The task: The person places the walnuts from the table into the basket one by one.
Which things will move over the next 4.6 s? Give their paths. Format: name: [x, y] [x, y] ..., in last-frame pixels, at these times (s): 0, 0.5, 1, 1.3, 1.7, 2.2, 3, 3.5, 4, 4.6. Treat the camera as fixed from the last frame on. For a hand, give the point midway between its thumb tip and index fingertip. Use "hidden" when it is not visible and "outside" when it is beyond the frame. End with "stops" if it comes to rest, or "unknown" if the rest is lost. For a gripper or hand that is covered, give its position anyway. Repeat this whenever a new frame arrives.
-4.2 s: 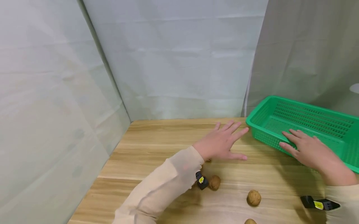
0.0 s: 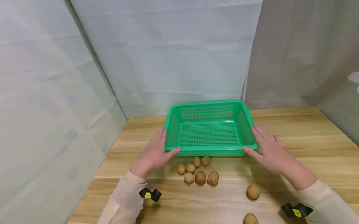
round brown walnut: [253, 192] [253, 192] [253, 192] [253, 192] [253, 192] [253, 192] [253, 192] [254, 192] [253, 191] [250, 149]
right hand: [243, 137] [244, 136] [244, 136] [244, 136] [249, 135] [257, 159] [250, 181] [249, 192] [249, 193] [245, 151]

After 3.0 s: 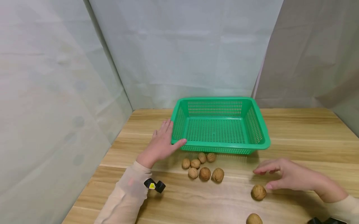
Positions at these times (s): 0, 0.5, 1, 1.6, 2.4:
round brown walnut: [259, 192] [258, 192] [258, 191] [257, 149] [227, 94]
right hand: [256, 181] [253, 192] [253, 193] [251, 151] [221, 96]

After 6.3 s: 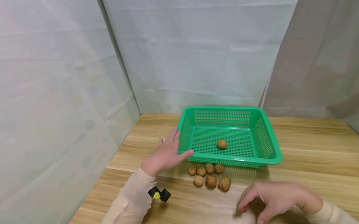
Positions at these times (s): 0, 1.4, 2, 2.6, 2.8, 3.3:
light tan walnut: hidden [253, 185] [250, 187] [251, 189] [253, 175] [245, 110]
right hand: [243, 220] [243, 190] [243, 189] [244, 192] [247, 178] [237, 112]

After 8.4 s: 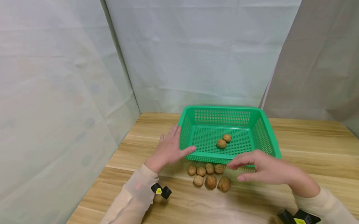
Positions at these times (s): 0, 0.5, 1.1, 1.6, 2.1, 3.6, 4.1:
large brown walnut: [224, 184] [224, 184] [226, 187] [227, 188] [226, 190] [255, 141] [241, 115]
right hand: [227, 174] [220, 184] [219, 188] [220, 192] [219, 193] [247, 141] [233, 116]

